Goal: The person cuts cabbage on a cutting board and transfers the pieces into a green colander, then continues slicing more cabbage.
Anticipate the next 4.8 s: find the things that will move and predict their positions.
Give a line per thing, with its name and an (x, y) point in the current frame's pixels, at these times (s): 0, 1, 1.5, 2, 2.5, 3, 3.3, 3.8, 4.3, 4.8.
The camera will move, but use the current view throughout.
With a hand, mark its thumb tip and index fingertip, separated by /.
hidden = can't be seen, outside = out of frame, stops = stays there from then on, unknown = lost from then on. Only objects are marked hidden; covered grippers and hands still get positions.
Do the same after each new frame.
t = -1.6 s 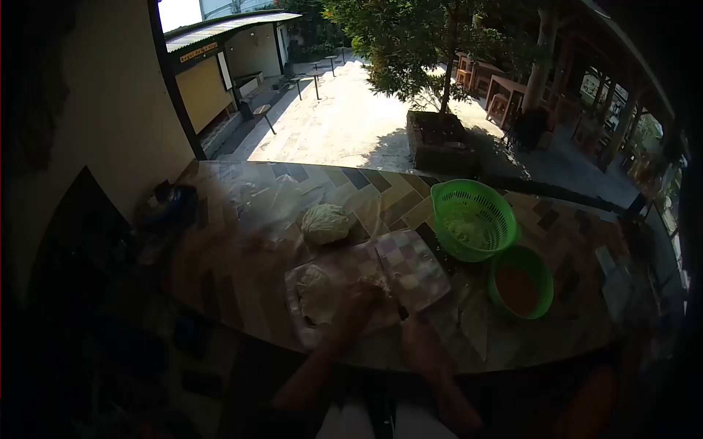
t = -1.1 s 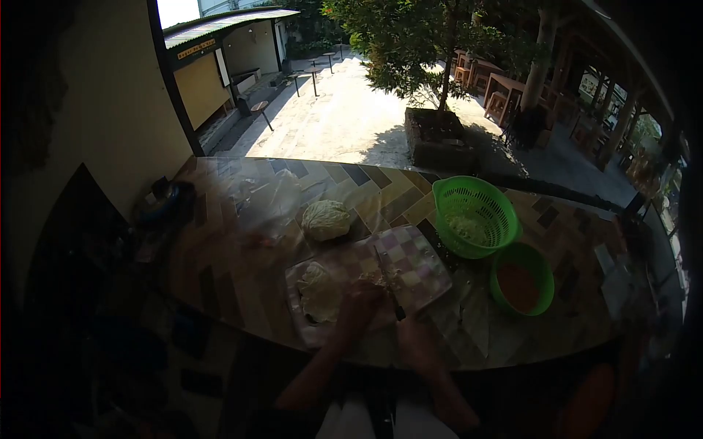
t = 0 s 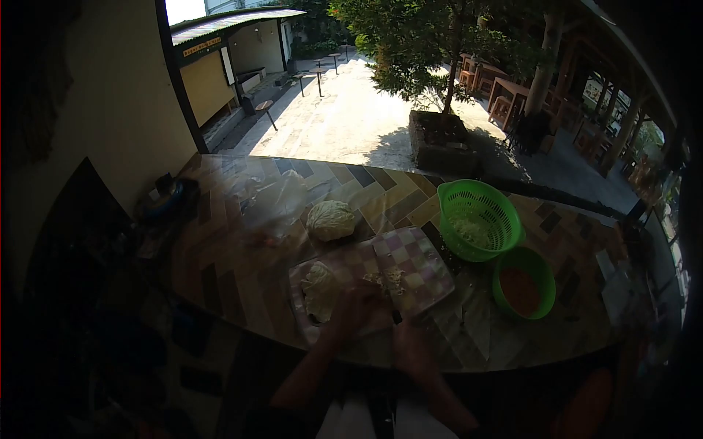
black-handled kitchen knife: (388, 292) (404, 273) (400, 266) (401, 274) (398, 278) (385, 294) (391, 281) (392, 287) (396, 282) (404, 273)
left hand: (377, 297)/(379, 289) (380, 295)/(384, 285) (389, 301)/(392, 290) (395, 294)/(398, 285) (369, 298)/(372, 290) (371, 301)/(373, 294) (368, 287)/(370, 280) (374, 287)/(375, 283) (377, 293)/(379, 288) (384, 283)/(384, 277)
right hand: (396, 328)/(402, 327) (425, 302)/(428, 295) (415, 301)/(419, 297) (412, 309)/(416, 304) (409, 313)/(414, 312) (397, 326)/(402, 324) (407, 314)/(410, 310) (406, 321)/(410, 314) (413, 310)/(416, 302) (421, 304)/(427, 310)

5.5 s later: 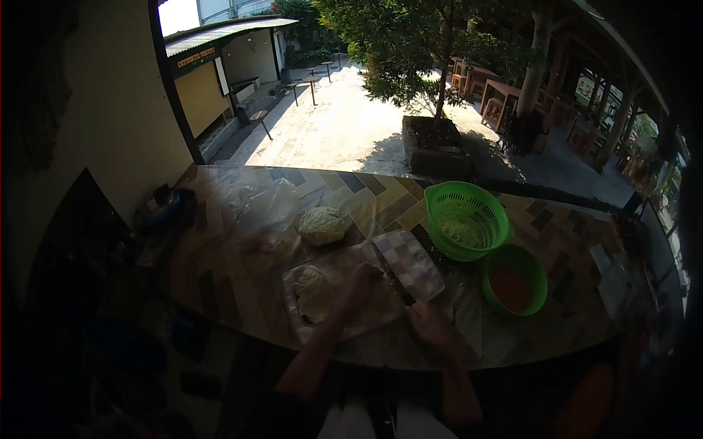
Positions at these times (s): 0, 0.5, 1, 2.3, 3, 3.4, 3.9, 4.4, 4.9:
black-handled kitchen knife: (393, 277) (388, 276) (387, 275) (405, 273) (381, 291) (403, 269) (485, 211) stops
pile of chopped cabbage: (383, 284) (382, 285) (382, 285) (384, 285) (371, 284) (391, 262) (475, 212) (479, 220) (472, 227)
left hand: (376, 277)/(380, 274) (380, 278)/(380, 276) (378, 279)/(380, 276) (365, 302)/(360, 282) (365, 296)/(366, 282) (389, 272)/(388, 259) (470, 216)/(469, 208) (476, 215)/(477, 207) (493, 235)/(506, 215)
right hand: (407, 307)/(413, 316) (401, 309)/(407, 312) (395, 307)/(401, 307) (422, 301)/(428, 293) (395, 314)/(401, 310) (419, 293)/(422, 291) (500, 240)/(503, 239) stops

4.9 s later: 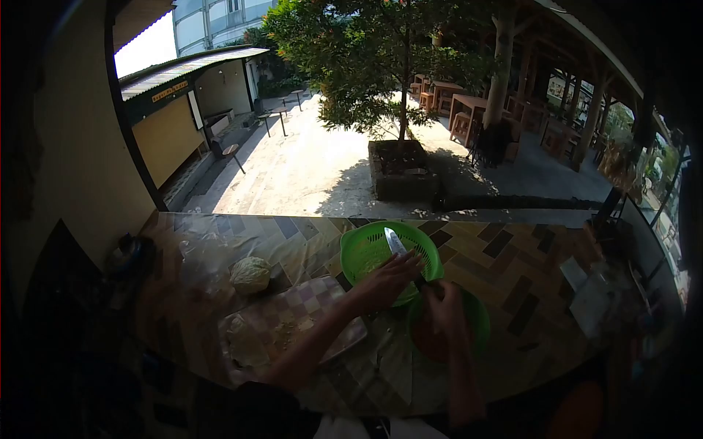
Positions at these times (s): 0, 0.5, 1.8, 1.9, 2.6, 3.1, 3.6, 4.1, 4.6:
black-handled kitchen knife: (403, 256) (408, 261) (400, 274) (397, 273) (330, 310) (318, 319) (323, 327) (322, 337) (321, 344)
left hand: (408, 284)/(422, 261) (415, 287)/(413, 255) (387, 266)/(393, 262) (388, 266)/(394, 262) (303, 302)/(305, 294) (293, 336)/(286, 322) (289, 339)/(285, 324) (294, 350)/(296, 334) (278, 348)/(285, 335)
right hand: (424, 287)/(430, 284) (430, 290)/(431, 291) (418, 302)/(425, 295) (416, 304)/(424, 296) (361, 343)/(369, 331) (339, 352)/(348, 340) (348, 362)/(356, 349) (355, 368)/(360, 355) (353, 374)/(356, 362)

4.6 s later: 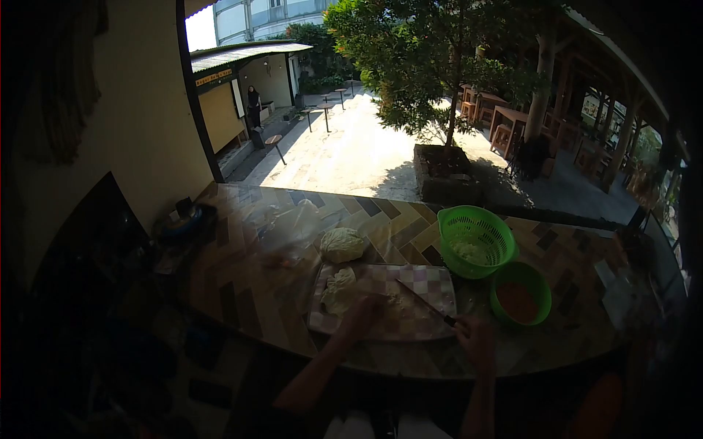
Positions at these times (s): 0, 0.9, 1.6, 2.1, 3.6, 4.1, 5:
black-handled kitchen knife: (426, 303) (427, 301) (400, 311) (417, 294) (497, 229) (497, 231) (452, 287)
left hand: (378, 310)/(386, 298) (379, 303)/(385, 291) (385, 310)/(389, 307) (403, 289)/(407, 283) (486, 241)/(493, 227) (488, 234)/(491, 229) (380, 299)/(382, 288)
right hand: (455, 329)/(457, 319) (458, 326)/(460, 316) (414, 344)/(419, 334) (431, 324)/(437, 317) (504, 259)/(510, 258) (503, 264)/(509, 261) (465, 316)/(473, 309)

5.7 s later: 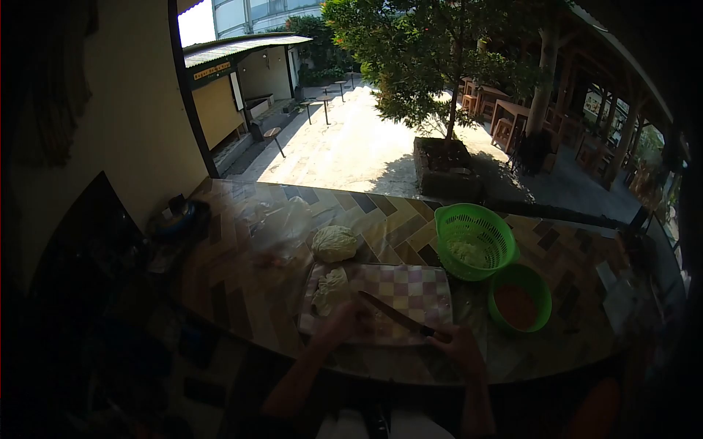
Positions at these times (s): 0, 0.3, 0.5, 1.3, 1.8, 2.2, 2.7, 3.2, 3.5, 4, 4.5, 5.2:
black-handled kitchen knife: (395, 315) (405, 306) (408, 307) (385, 321) (411, 288) (485, 230) (490, 232) (471, 245) (449, 294) (424, 315) (429, 287) (398, 300)
left hand: (369, 324)/(369, 315) (368, 323)/(373, 317) (367, 315)/(373, 306) (376, 322)/(379, 317) (415, 294)/(420, 288) (476, 235)/(478, 229) (489, 246)/(493, 225) (435, 251)/(439, 239) (383, 319)/(383, 307) (385, 331)/(389, 323) (388, 321)/(386, 308) (390, 327)/(395, 316)
right hand: (431, 339)/(434, 329) (426, 337)/(432, 326) (426, 339)/(437, 326) (394, 347)/(401, 338) (427, 325)/(435, 319) (498, 270)/(505, 263) (505, 260)/(511, 254) (494, 288)/(501, 279) (473, 326)/(479, 317) (448, 341)/(454, 330) (459, 312)/(459, 301) (443, 319)/(440, 309)

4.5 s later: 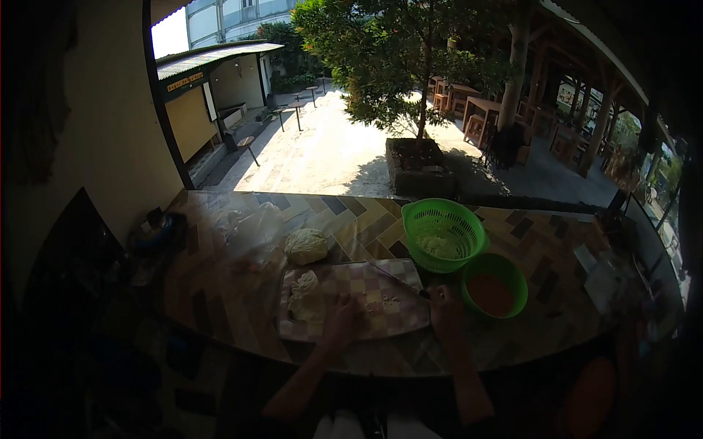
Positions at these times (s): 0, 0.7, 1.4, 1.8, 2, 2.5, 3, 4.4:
black-handled kitchen knife: (400, 281) (371, 296) (392, 285) (386, 303) (405, 288) (392, 304) (375, 317) (453, 216)
left hand: (362, 316)/(360, 304) (364, 322)/(369, 312) (364, 315)/(366, 307) (367, 323)/(370, 309) (352, 320)/(354, 309) (365, 321)/(364, 318) (367, 318)/(370, 313) (436, 234)/(443, 224)
right hand: (432, 303)/(430, 292) (417, 311)/(412, 302) (431, 307)/(429, 298) (428, 317)/(427, 308) (435, 316)/(438, 307) (413, 334)/(418, 325) (388, 341)/(394, 336) (469, 240)/(473, 239)

